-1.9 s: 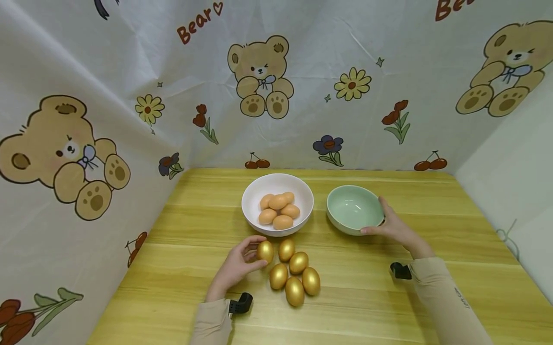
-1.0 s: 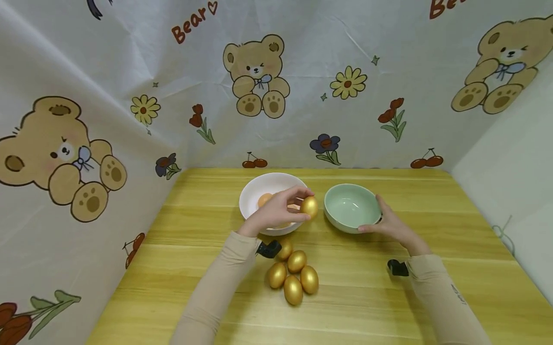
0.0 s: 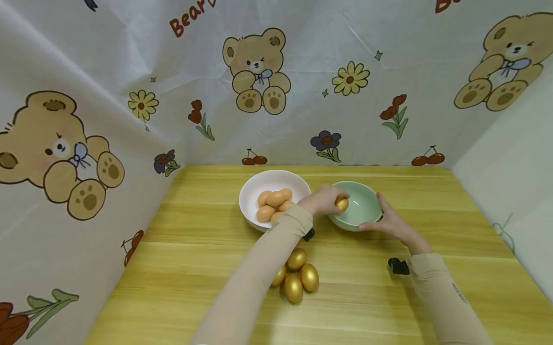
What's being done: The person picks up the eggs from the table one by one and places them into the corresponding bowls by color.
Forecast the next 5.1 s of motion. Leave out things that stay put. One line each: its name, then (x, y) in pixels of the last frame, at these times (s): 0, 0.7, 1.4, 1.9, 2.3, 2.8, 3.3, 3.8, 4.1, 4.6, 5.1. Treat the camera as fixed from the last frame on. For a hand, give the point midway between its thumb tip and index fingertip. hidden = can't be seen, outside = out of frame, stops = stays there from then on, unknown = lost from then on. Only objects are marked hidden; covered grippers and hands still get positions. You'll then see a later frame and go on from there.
golden egg: (341, 204) (342, 210) (341, 214) stops
left hand: (350, 205) (347, 211) (347, 213) (350, 212) (342, 217) (312, 237) (288, 252) (285, 268) (284, 272) stops

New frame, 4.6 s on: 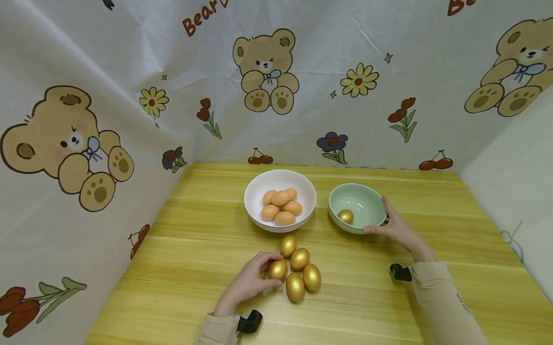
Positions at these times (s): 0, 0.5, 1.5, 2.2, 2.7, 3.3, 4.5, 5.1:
golden egg: (277, 270) (276, 270) (280, 262) (317, 230) (327, 211) (339, 201) (352, 202) (358, 206)
left hand: (285, 272) (285, 271) (287, 261) (325, 229) (336, 209) (348, 199) (359, 198) (365, 205)

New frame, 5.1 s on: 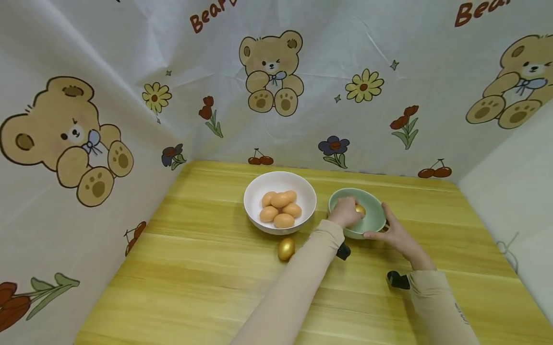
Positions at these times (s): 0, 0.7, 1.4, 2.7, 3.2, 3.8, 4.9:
golden egg: (359, 211) (361, 221) stops
left hand: (366, 211) (367, 220) (369, 215) (322, 230) (309, 260) (299, 280) (298, 293)

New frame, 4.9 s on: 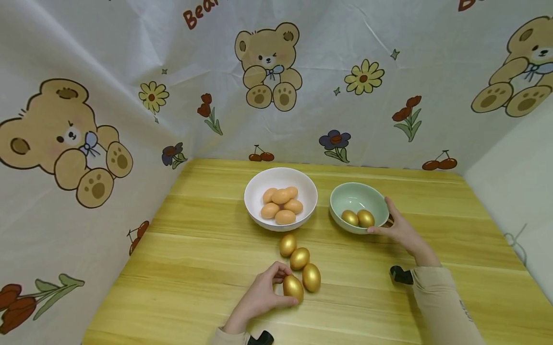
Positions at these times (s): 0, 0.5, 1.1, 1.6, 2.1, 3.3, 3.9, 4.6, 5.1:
golden egg: (293, 289) (293, 292) (311, 263) (328, 225) (343, 207) (354, 202) stops
left hand: (299, 290) (297, 292) (316, 263) (334, 226) (350, 206) (362, 202) unknown

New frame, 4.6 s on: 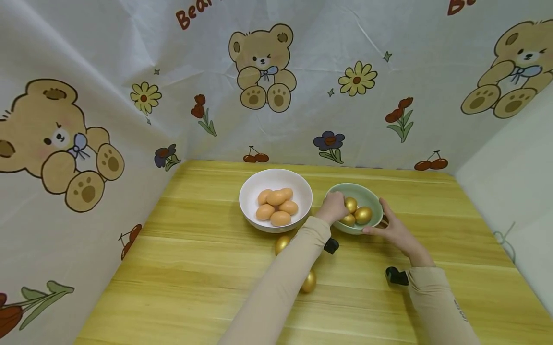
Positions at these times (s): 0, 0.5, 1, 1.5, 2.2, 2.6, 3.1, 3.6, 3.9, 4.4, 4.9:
golden egg: (308, 281) (308, 281) (308, 281) (308, 281) (308, 281) (307, 278) (312, 283) (316, 286) (317, 281) (326, 218) (333, 199)
left hand: (350, 210) (354, 207) (348, 209) (338, 222) (319, 267) (321, 280) (324, 284) (327, 287) (329, 281) (339, 218) (345, 198)

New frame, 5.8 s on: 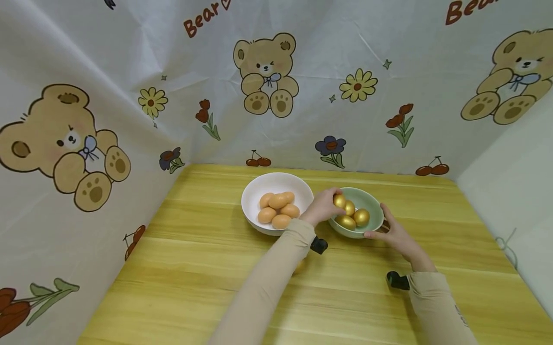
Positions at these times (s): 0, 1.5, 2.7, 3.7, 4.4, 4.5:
golden egg: (339, 201) hidden hidden (340, 218) stops
left hand: (348, 202) (353, 213) (350, 216) (349, 215) (318, 225) (311, 228)

